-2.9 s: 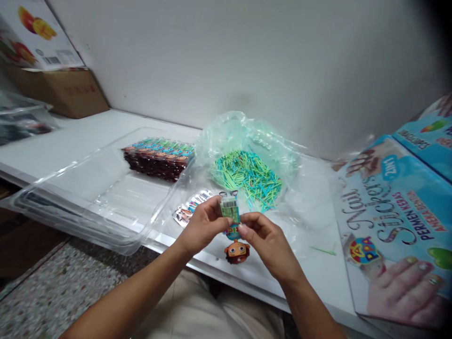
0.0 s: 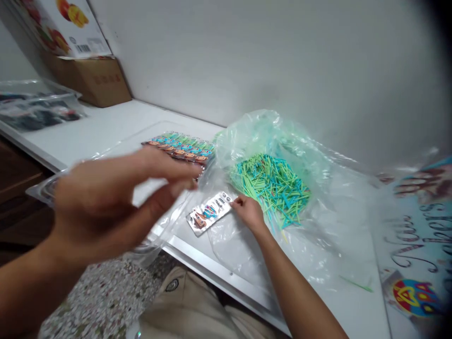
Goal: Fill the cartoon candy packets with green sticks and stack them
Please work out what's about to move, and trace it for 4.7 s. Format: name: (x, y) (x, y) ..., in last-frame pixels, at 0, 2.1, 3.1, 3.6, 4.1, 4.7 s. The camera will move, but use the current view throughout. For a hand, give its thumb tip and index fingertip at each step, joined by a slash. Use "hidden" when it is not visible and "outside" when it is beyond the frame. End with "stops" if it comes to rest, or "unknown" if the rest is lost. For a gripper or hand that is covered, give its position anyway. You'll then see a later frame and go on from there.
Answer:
cartoon candy packet: (210, 212) (232, 248) (240, 250) (237, 248) (232, 276) (232, 276)
bunch of green and blue sticks: hidden hidden hidden hidden (272, 217) (273, 228)
clear plastic bag of green sticks: (268, 177) (267, 174) (270, 181) (267, 180) (279, 187) (279, 187)
left hand: (182, 175)/(198, 165) (248, 238)/(244, 246) (259, 242)/(257, 242) (253, 238)/(252, 240) (268, 194)/(264, 177) (257, 204)/(267, 207)
right hand: (232, 203)/(234, 206) (282, 186)/(278, 177) (298, 202)/(294, 207) (282, 205)/(286, 206) (278, 221)/(273, 224) (278, 226)/(265, 230)

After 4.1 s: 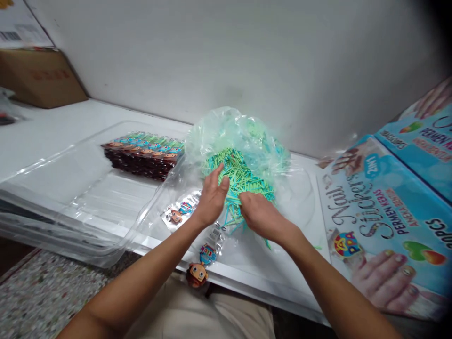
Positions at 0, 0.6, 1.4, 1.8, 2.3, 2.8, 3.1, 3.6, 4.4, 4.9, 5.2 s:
bunch of green and blue sticks: (239, 202) (236, 209) (243, 231) (245, 233) (244, 236) (244, 232) (247, 233) stops
left hand: (228, 179)/(227, 166) (221, 191)/(232, 193) (247, 223)/(245, 224) (245, 225)/(250, 224) (250, 234)/(247, 232) (237, 218)/(241, 222) (236, 226)/(237, 228) (240, 225)/(240, 228) (241, 225)/(239, 228) (238, 225)/(237, 230) (244, 225)/(244, 225)
right hand: (243, 204)/(241, 207) (239, 206)/(230, 212) (240, 235)/(240, 249) (240, 237)/(240, 254) (237, 239)/(238, 255) (242, 236)/(242, 253) (245, 234)/(243, 251) (246, 236)/(244, 253) (250, 233)/(246, 248) (248, 235)/(243, 246) (247, 236)/(242, 249)

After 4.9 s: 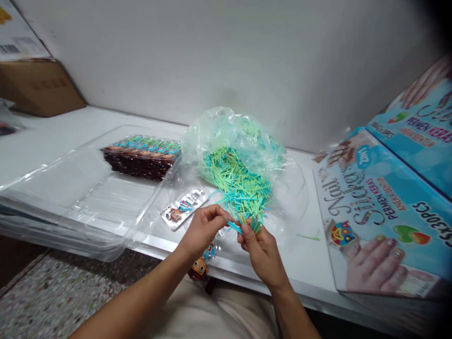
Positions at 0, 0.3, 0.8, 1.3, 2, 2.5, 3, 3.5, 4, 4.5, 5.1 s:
cartoon candy packet: (207, 255) (207, 255) (207, 255) (207, 255) (207, 255) (207, 255) (207, 255) (207, 250) (209, 245) (211, 244) (215, 228)
bunch of green and blue sticks: (244, 225) (245, 224) (246, 225) (245, 227) (245, 228) (244, 230) (243, 225) (253, 211) (257, 209) (232, 225) (238, 224)
left hand: (233, 217)/(232, 222) (239, 216)/(240, 217) (243, 218)/(245, 217) (239, 219)/(242, 220) (241, 227)/(252, 222) (242, 224)/(244, 225) (237, 210)/(239, 206) (213, 224)/(209, 220) (210, 222)/(211, 223) (232, 236)/(229, 244) (228, 228)/(227, 232)
right hand: (244, 226)/(240, 238) (242, 227)/(239, 241) (240, 228)/(239, 244) (240, 229)/(240, 246) (237, 230)/(239, 246) (238, 232)/(239, 248) (240, 227)/(242, 241) (251, 213)/(251, 220) (255, 212)/(253, 217) (237, 229)/(229, 230) (238, 232)/(246, 240)

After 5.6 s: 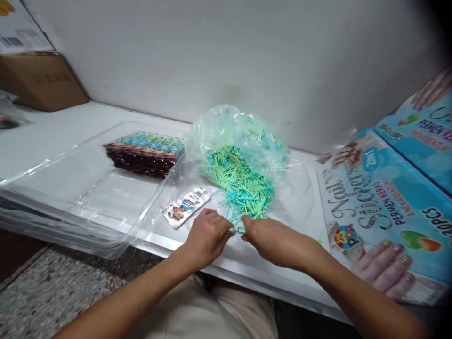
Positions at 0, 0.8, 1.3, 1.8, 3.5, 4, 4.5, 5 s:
cartoon candy packet: (227, 231) (209, 217) (210, 213) (212, 207) hidden hidden hidden hidden
cartoon candy packet: (186, 205) (186, 205) (186, 205) (186, 205) (196, 202) (202, 230) (202, 240) (193, 235)
bunch of green and blue sticks: (239, 229) (209, 203) (211, 205) (213, 197) hidden hidden hidden hidden
left hand: (232, 231)/(233, 231) (215, 197)/(215, 199) (213, 189)/(216, 193) (220, 210)/(226, 201) (188, 182)/(195, 179) (212, 224)/(213, 231) (214, 225)/(215, 228) (206, 221)/(207, 225)
right hand: (247, 237)/(241, 229) (214, 226)/(214, 222) (215, 222)/(208, 227) (212, 221)/(208, 223) (208, 190)/(206, 191) (255, 201)/(254, 207) (225, 199)/(222, 197) (227, 187)/(227, 187)

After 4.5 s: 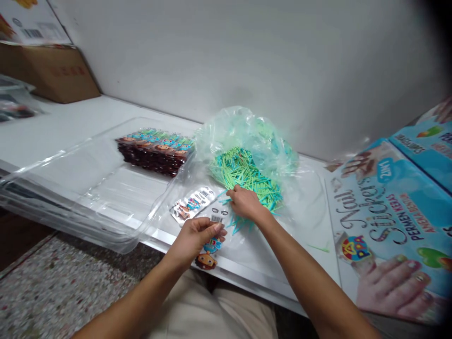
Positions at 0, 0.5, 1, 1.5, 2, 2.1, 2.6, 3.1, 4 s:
cartoon candy packet: (213, 241) (205, 237) (199, 236) (203, 236) (205, 239) (205, 240) (201, 237) (208, 203) (223, 223)
bunch of green and blue sticks: hidden hidden (220, 197) (243, 205) (229, 227) (232, 225) (220, 202) (250, 195) (253, 245)
left hand: (224, 227)/(224, 230) (215, 222)/(216, 227) (211, 221)/(211, 225) (215, 222)/(214, 227) (218, 226)/(217, 230) (216, 225)/(216, 230) (214, 223)/(213, 228) (211, 192)/(213, 193) (228, 205)/(227, 206)
right hand: (232, 201)/(228, 199) (235, 188)/(234, 189) (228, 195)/(226, 196) (249, 209)/(246, 210) (238, 220)/(236, 222) (238, 220)/(238, 221) (228, 198)/(227, 200) (257, 180)/(254, 185) (270, 250)/(264, 250)

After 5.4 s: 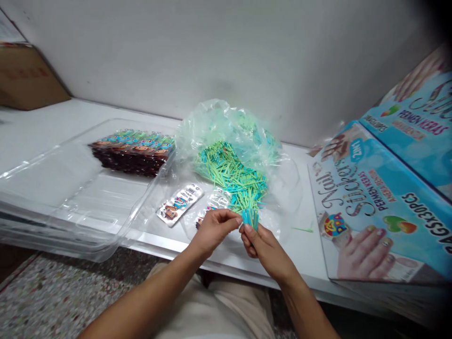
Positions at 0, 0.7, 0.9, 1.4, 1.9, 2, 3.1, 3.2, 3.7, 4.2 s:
bunch of green and blue sticks: (250, 220) (243, 224) (243, 225) (242, 228) (242, 231) (242, 231) (239, 231) (238, 232) (234, 227) (245, 224)
left hand: (244, 219)/(242, 224) (240, 223)/(239, 225) (241, 226)/(236, 229) (239, 226)/(236, 228) (237, 229)/(240, 226) (239, 229)/(239, 227) (242, 231)/(240, 231) (239, 231)/(238, 230) (237, 232)/(245, 231) (246, 210)/(247, 213)
right hand: (246, 224)/(242, 235) (239, 229)/(237, 241) (239, 231)/(236, 243) (238, 232)/(239, 249) (237, 235)/(238, 251) (238, 235)/(235, 249) (234, 238)/(234, 251) (233, 238)/(232, 252) (234, 234)/(234, 247) (244, 227)/(243, 235)

